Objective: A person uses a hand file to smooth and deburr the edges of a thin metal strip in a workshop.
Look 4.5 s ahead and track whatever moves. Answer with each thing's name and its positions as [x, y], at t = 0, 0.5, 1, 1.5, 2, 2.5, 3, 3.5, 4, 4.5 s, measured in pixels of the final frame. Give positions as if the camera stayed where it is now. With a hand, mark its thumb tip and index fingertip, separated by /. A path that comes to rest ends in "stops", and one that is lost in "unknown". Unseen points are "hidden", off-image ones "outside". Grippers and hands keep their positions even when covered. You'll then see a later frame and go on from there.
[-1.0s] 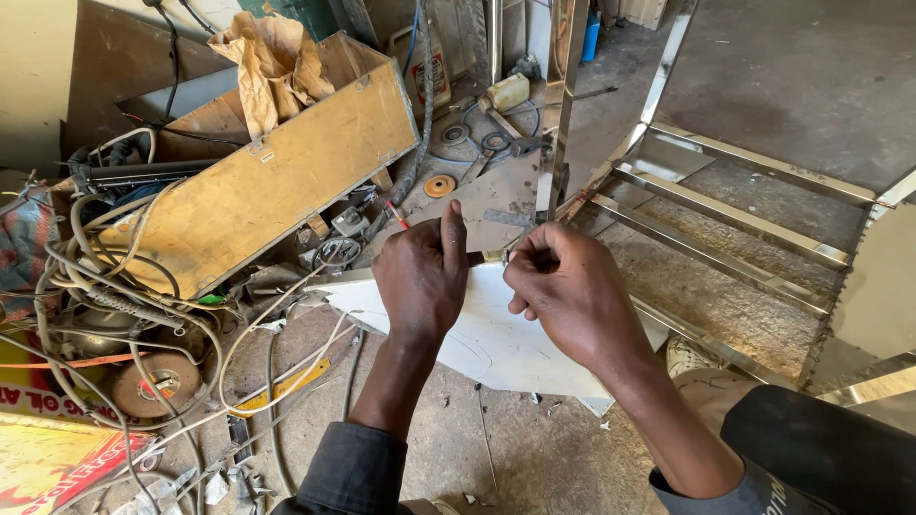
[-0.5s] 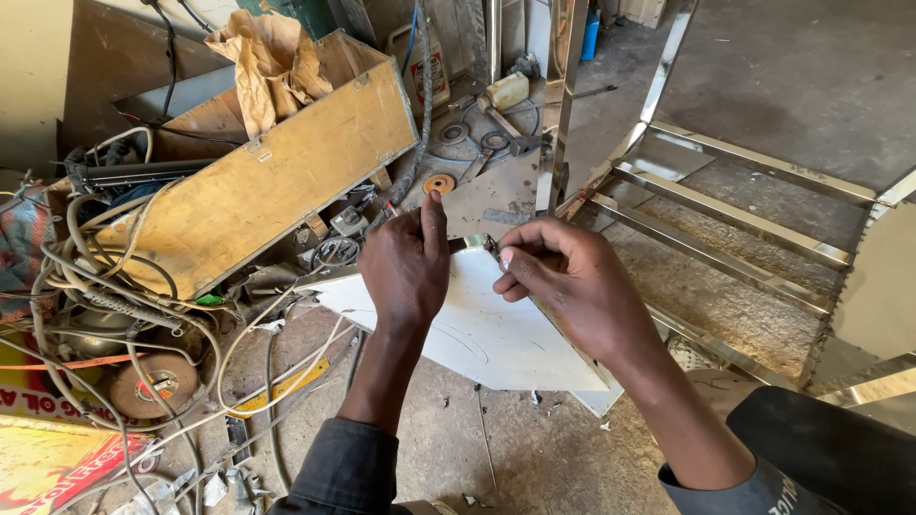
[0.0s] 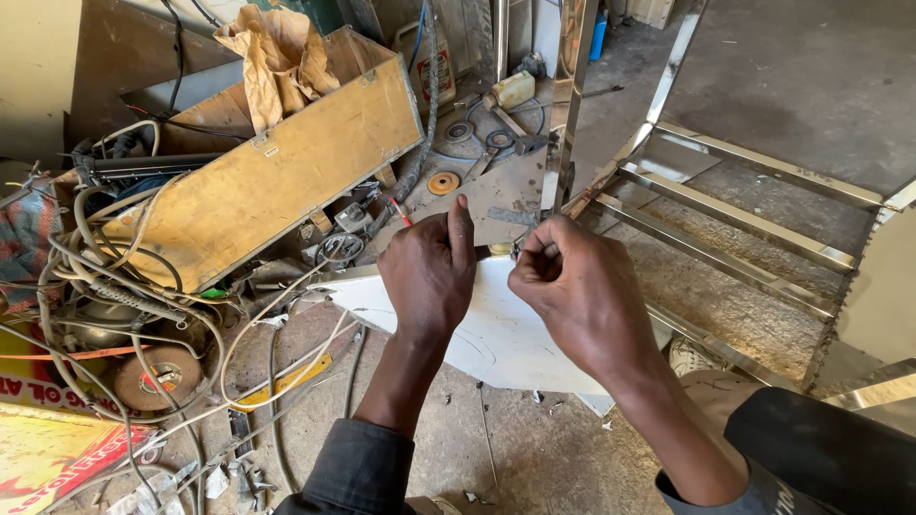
white angular panel with metal strip edging: [487, 319] [487, 315] [488, 318] [488, 317] [487, 316] [479, 315] [465, 307] [461, 312] [460, 312] [471, 311]
left hand: [457, 197]/[462, 269] [453, 194]/[455, 265] [459, 192]/[456, 266] [461, 195]/[456, 266] [459, 190]/[452, 262] [450, 187]/[453, 259] [437, 173]/[430, 245] [442, 180]/[438, 250] [437, 180]/[438, 249] [451, 183]/[435, 248]
right hand: [513, 270]/[526, 270] [522, 250]/[519, 257] [527, 252]/[523, 261] [516, 251]/[524, 247] [529, 242]/[524, 242] [517, 252]/[518, 252] [505, 253]/[505, 240] [493, 256]/[493, 253] [498, 256]/[492, 252] [516, 265]/[512, 257]

